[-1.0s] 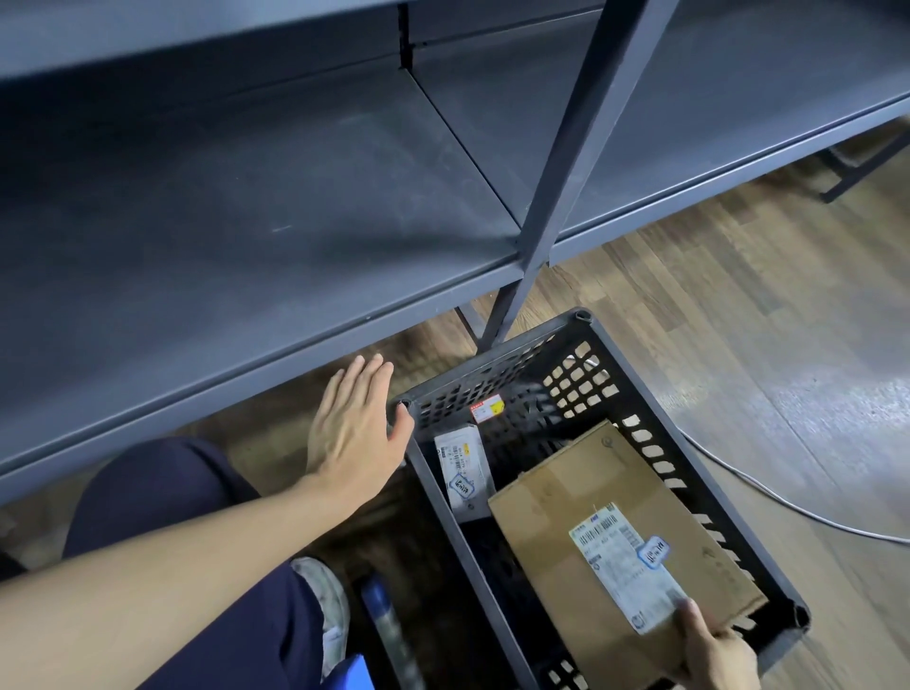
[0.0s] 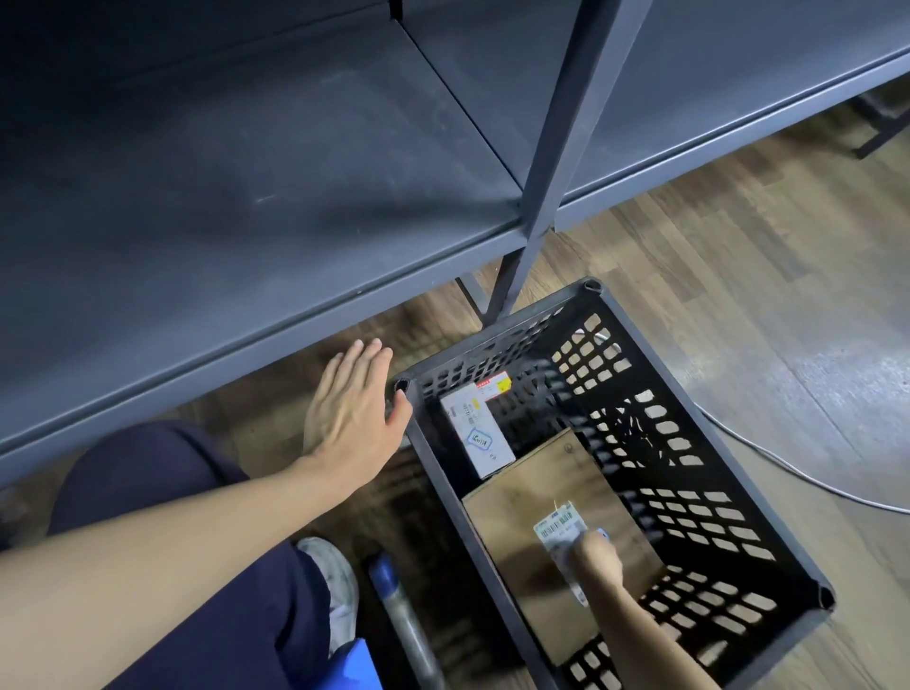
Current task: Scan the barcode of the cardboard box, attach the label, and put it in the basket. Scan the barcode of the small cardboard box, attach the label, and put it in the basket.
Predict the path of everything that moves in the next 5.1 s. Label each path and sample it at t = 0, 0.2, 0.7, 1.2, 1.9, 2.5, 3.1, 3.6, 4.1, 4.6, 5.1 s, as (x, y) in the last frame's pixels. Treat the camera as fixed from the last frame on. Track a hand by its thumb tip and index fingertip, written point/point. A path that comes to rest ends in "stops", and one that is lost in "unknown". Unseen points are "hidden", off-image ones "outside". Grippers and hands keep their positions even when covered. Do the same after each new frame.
small white box: (476, 430) (476, 430) (476, 430) (452, 437) (448, 463) hidden hidden hidden hidden hidden hidden

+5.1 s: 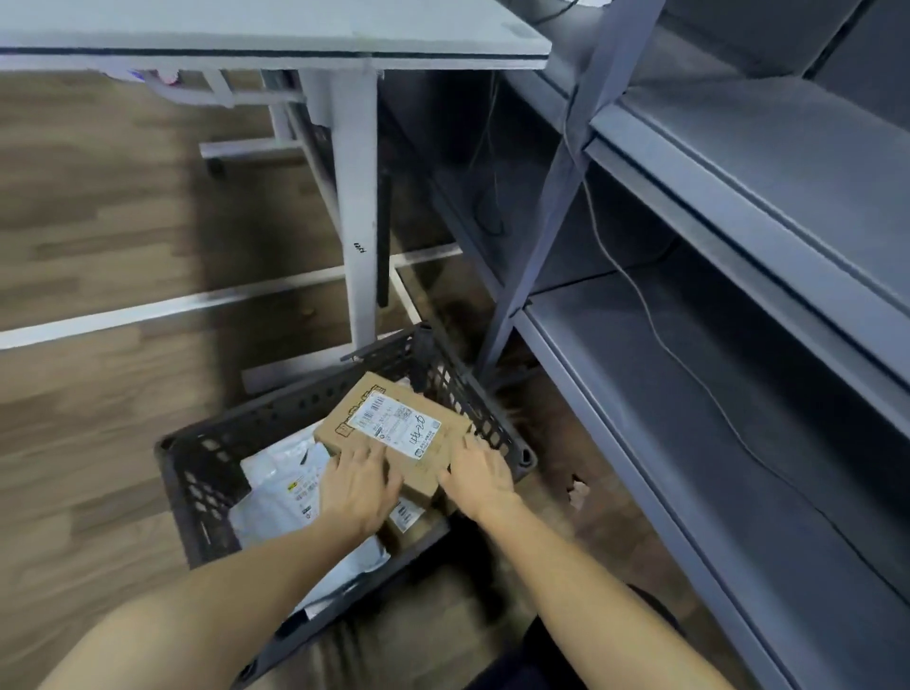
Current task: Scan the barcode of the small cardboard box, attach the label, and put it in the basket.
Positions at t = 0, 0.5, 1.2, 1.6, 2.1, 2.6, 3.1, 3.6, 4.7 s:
small cardboard box: (394, 431) (390, 431) (404, 430) (447, 339) hidden hidden hidden hidden hidden
left hand: (394, 460)/(385, 460) (361, 452)/(353, 450) (348, 418)/(338, 421) (346, 315)/(327, 321) (776, 45)/(674, 57) outside outside outside outside
right hand: (444, 459)/(456, 439) (419, 452)/(463, 409) (417, 454)/(451, 436) (460, 371)/(507, 343) outside unknown

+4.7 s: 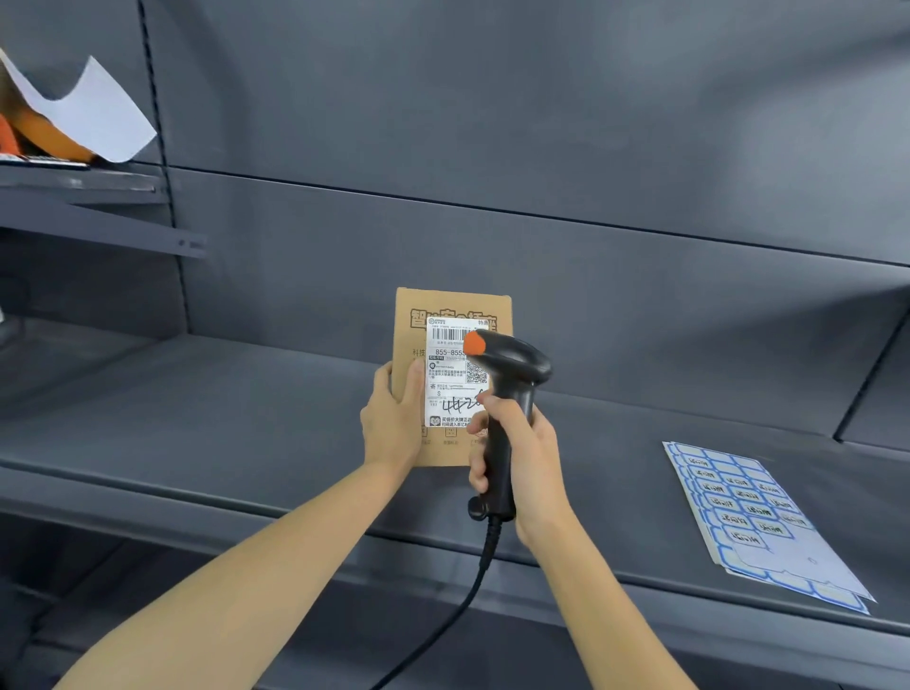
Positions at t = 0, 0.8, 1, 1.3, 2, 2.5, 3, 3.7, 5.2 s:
small cardboard box: (451, 377) (455, 380) (453, 384) (457, 412) (470, 481) stops
sheet of blue-bordered written labels: (761, 519) (761, 519) (761, 519) (761, 519) (761, 519) (762, 514) (695, 421) (496, 389) (494, 397)
black and orange barcode scanner: (502, 413) (559, 417) (586, 442) (584, 462) (598, 488) stops
left hand: (415, 362)/(409, 365) (414, 359)/(407, 367) (409, 362)/(402, 375) (412, 370)/(394, 396) (424, 397)/(404, 411) (436, 394)/(427, 386) (485, 372)/(467, 364) (495, 365)/(497, 355) (493, 369)/(493, 360)
right hand: (480, 398)/(481, 416) (530, 403)/(536, 416) (555, 434)/(577, 448) (549, 455)/(576, 468) (762, 497)/(786, 501) (720, 506)/(816, 504) (682, 393)/(680, 381) (543, 380)/(539, 377) (517, 380)/(520, 377)

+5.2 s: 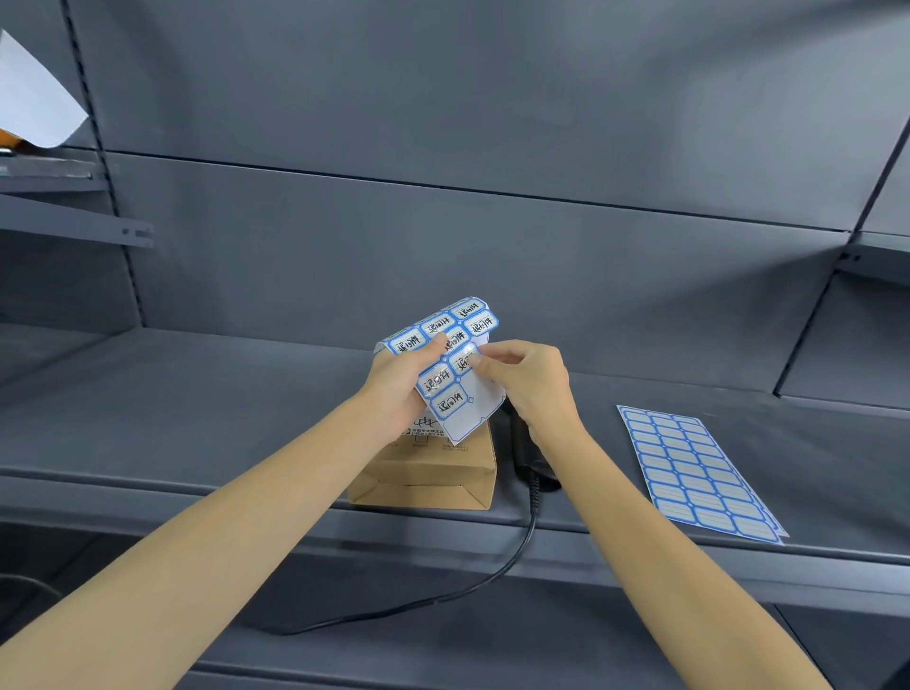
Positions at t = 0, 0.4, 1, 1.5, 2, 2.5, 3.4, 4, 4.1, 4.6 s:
small cardboard box: (424, 462) (424, 462) (424, 462) (424, 462) (424, 462) (424, 462) (424, 435) (417, 431) (419, 415) (619, 374)
sheet of blue-bordered written labels: (448, 367) (441, 363) (355, 345) (358, 349) (361, 353) (448, 357) (690, 468) stops
left hand: (448, 342)/(450, 334) (439, 337)/(437, 328) (348, 324)/(337, 315) (348, 327)/(340, 316) (349, 330)/(341, 319) (432, 313)/(435, 316) (406, 400)/(378, 410) (396, 396)/(376, 412) (396, 383)/(371, 402) (537, 334)/(546, 351)
right hand: (472, 351)/(475, 349) (467, 344)/(470, 346) (464, 400)/(474, 401) (465, 403)/(475, 390) (497, 403)/(446, 410) (469, 320)/(468, 331) (721, 465)/(758, 460) (445, 382)/(447, 386) (452, 375)/(489, 358) (655, 348)/(664, 344)

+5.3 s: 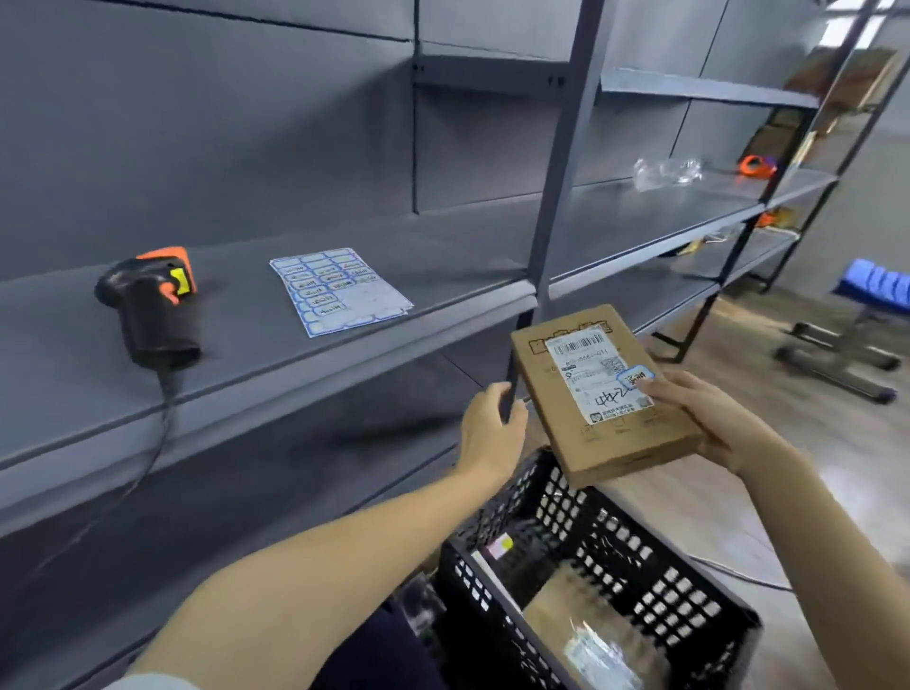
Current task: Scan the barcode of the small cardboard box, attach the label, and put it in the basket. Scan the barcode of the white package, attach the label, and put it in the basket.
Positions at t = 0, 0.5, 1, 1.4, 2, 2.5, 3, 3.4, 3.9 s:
small cardboard box: (604, 393) (599, 536) (568, 582) (561, 614) (602, 674) (592, 643) (592, 643) hidden hidden
left hand: (517, 397)/(514, 383) (517, 510)/(505, 490) (494, 522)/(484, 501) (487, 523)/(479, 505) (483, 522)/(475, 506) (475, 520)/(460, 496) (484, 422)/(468, 391) (388, 297)/(372, 262) (73, 296)/(46, 285)
right hand: (640, 385)/(633, 376) (622, 542)/(620, 527) (592, 594)/(589, 582) (599, 617)/(579, 602) (633, 673)/(620, 654) (584, 600)/(576, 581) (530, 402)/(535, 392) (469, 259)/(486, 252) (168, 281)/(185, 252)

